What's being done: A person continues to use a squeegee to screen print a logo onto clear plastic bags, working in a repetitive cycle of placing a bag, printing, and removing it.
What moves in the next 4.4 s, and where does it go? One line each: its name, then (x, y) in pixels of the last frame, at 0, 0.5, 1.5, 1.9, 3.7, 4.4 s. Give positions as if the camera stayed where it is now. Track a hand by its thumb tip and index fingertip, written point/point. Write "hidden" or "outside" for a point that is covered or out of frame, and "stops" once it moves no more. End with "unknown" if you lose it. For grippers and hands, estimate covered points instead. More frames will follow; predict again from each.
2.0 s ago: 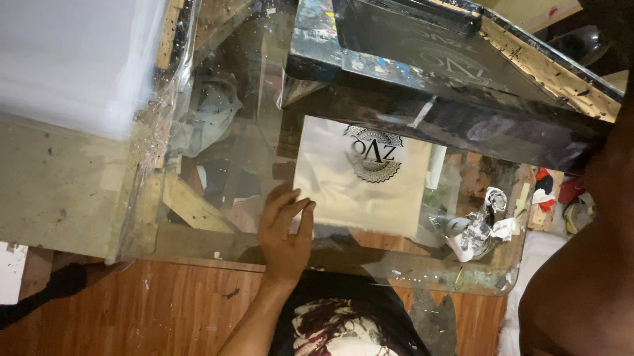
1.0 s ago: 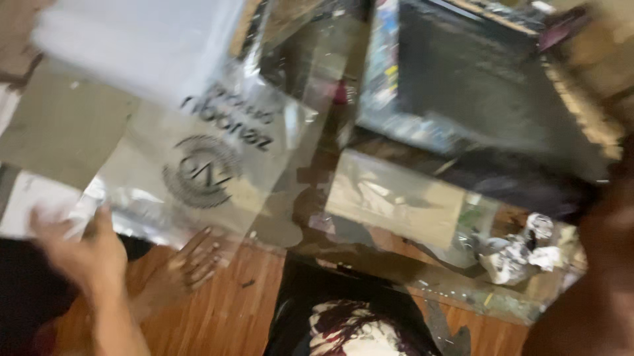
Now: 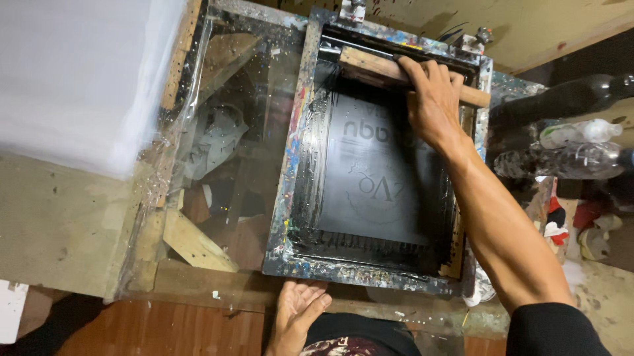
paint-stained screen printing frame: (381, 158) (381, 152) (377, 159) (379, 157) (440, 137) (407, 158)
wooden squeegee: (414, 79) (399, 201) (404, 112) (404, 103) hidden (460, 242)
clear plastic bag: hidden hidden hidden hidden (356, 226) (212, 199)
left hand: (325, 305)/(307, 297) (324, 296)/(308, 296) (322, 281)/(326, 288) (324, 290)/(322, 302) (273, 259)/(269, 254) (306, 330)/(281, 292)
right hand: (418, 107)/(404, 67) (405, 211)/(384, 189) (400, 136)/(402, 97) (406, 125)/(407, 94) outside/(614, 158) (485, 265)/(507, 241)

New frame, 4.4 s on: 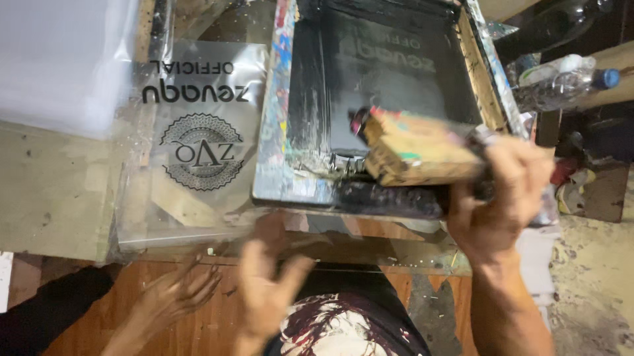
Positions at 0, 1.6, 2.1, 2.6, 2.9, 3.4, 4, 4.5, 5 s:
paint-stained screen printing frame: (391, 89) (364, 103) (384, 79) (425, 50) (423, 48) (420, 50) (404, 66) (371, 108) (369, 107)
wooden squeegee: (446, 153) (390, 24) (457, 165) hidden hidden hidden (545, 44) (410, 175) (387, 187)
clear plastic bag: hidden hidden hidden (355, 162) (356, 158) (354, 163) (173, 159) (158, 181) hidden
left hand: (303, 265)/(276, 234) (314, 240)/(308, 233) (353, 279)/(334, 223) (301, 204)/(281, 188) (293, 198)/(290, 194) (311, 204)/(306, 186) (94, 253)/(53, 245) (335, 271)/(311, 224) (323, 259)/(301, 247)
right hand: (470, 171)/(490, 143) (388, 53)/(384, 3) (482, 188)/(503, 151) (563, 147)/(593, 73) (556, 178)/(619, 62) (521, 104)/(595, 17) (557, 90)/(575, 103) (436, 200)/(433, 164) (390, 199)/(379, 174)

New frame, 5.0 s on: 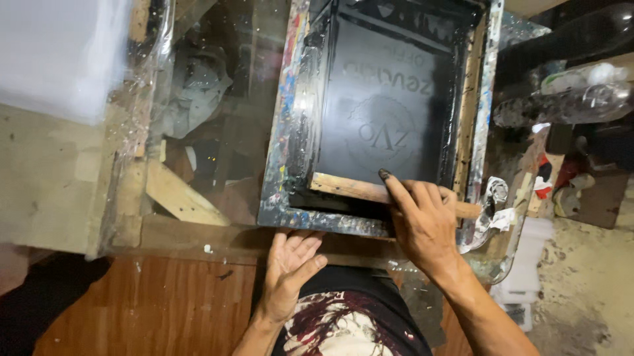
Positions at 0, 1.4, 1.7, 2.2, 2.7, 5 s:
paint-stained screen printing frame: (381, 107) (377, 104) (374, 104) (376, 103) (376, 104) (461, 43)
wooden squeegee: (394, 196) (409, 32) (402, 86) (384, 170) (398, 86) hidden
left hand: (322, 265)/(299, 250) (319, 253)/(301, 236) (309, 234)/(295, 239) (309, 227)/(313, 233) (309, 229)/(313, 234) (295, 192)/(300, 174)
right hand: (397, 208)/(388, 182) (412, 58)/(407, 16) (414, 116)/(404, 73) (384, 189)/(381, 156) (394, 108)/(398, 70) (615, 125)/(633, 80)

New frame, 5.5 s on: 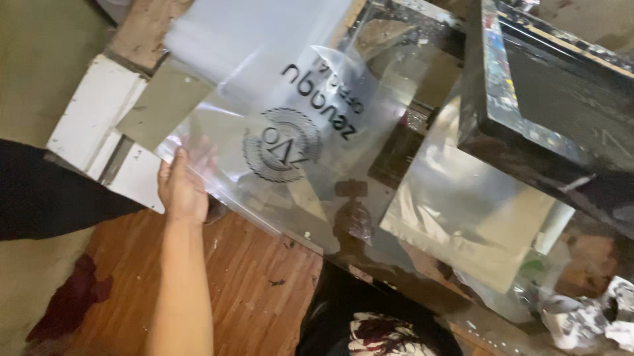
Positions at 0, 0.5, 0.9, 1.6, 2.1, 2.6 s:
paint-stained screen printing frame: (592, 141) (565, 152) (520, 167) (494, 173) (501, 167) (504, 165)
wooden squeegee: hidden (617, 244) (559, 245) (578, 74) (535, 170) (500, 239)
clear plastic bag: (287, 138) (225, 140) (236, 138) (236, 138) (236, 138) hidden
left hand: (183, 153)/(184, 143) (193, 204)/(159, 200) (408, 281)/(396, 261) (396, 271)/(388, 247) (392, 268)/(379, 272) (399, 254)/(388, 259)

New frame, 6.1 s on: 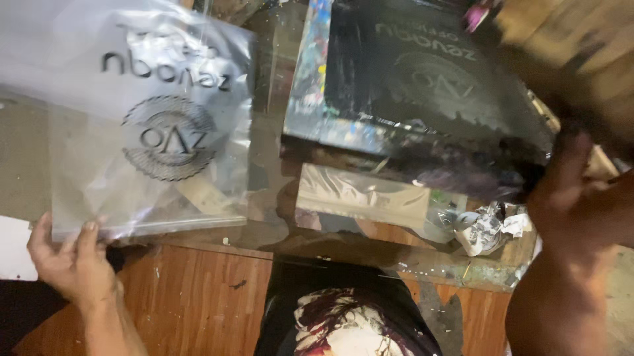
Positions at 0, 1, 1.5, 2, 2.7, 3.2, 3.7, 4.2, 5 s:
paint-stained screen printing frame: hidden (387, 112) (389, 116) (385, 105) (413, 78) (455, 71) (447, 76) (436, 82) (388, 108)
wooden squeegee: hidden (402, 175) (407, 126) (424, 22) (541, 139) (542, 106) (543, 77) (544, 53) (413, 176)
clear plastic bag: (158, 129) (91, 185) hidden hidden hidden hidden hidden hidden hidden
clear plastic bag: (365, 190) (365, 190) (365, 190) (365, 190) (365, 190) (370, 169) (367, 172) (227, 150) (163, 152)
left hand: (97, 230)/(49, 222) (317, 229)/(311, 230) (319, 229)/(319, 240) (317, 229)/(317, 242) (346, 221)/(330, 186) (309, 203)/(302, 198) (306, 197)/(310, 189) (112, 198)/(83, 191) (316, 238)/(307, 236)

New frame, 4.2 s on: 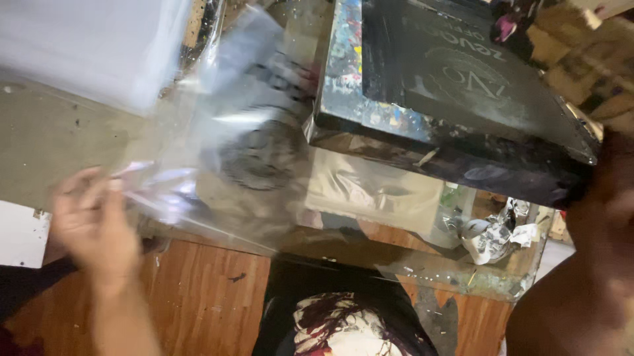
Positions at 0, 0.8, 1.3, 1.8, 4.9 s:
paint-stained screen printing frame: (461, 84) (406, 108) (402, 119) (404, 119) hidden
wooden squeegee: (580, 59) (431, 180) (413, 179) (417, 130) hidden
clear plastic bag: (238, 143) (173, 143) (173, 143) (173, 143) hidden
clear plastic bag: (374, 188) hidden hidden hidden (110, 122)
left hand: (122, 189)/(93, 181) (326, 237)/(317, 235) (325, 233)/(316, 230) (326, 233)/(321, 225) (23, 219)/(15, 201)
right hand: (597, 141)/(608, 111) (435, 200)/(427, 167) (406, 191)/(406, 164) (413, 147)/(414, 114) unknown

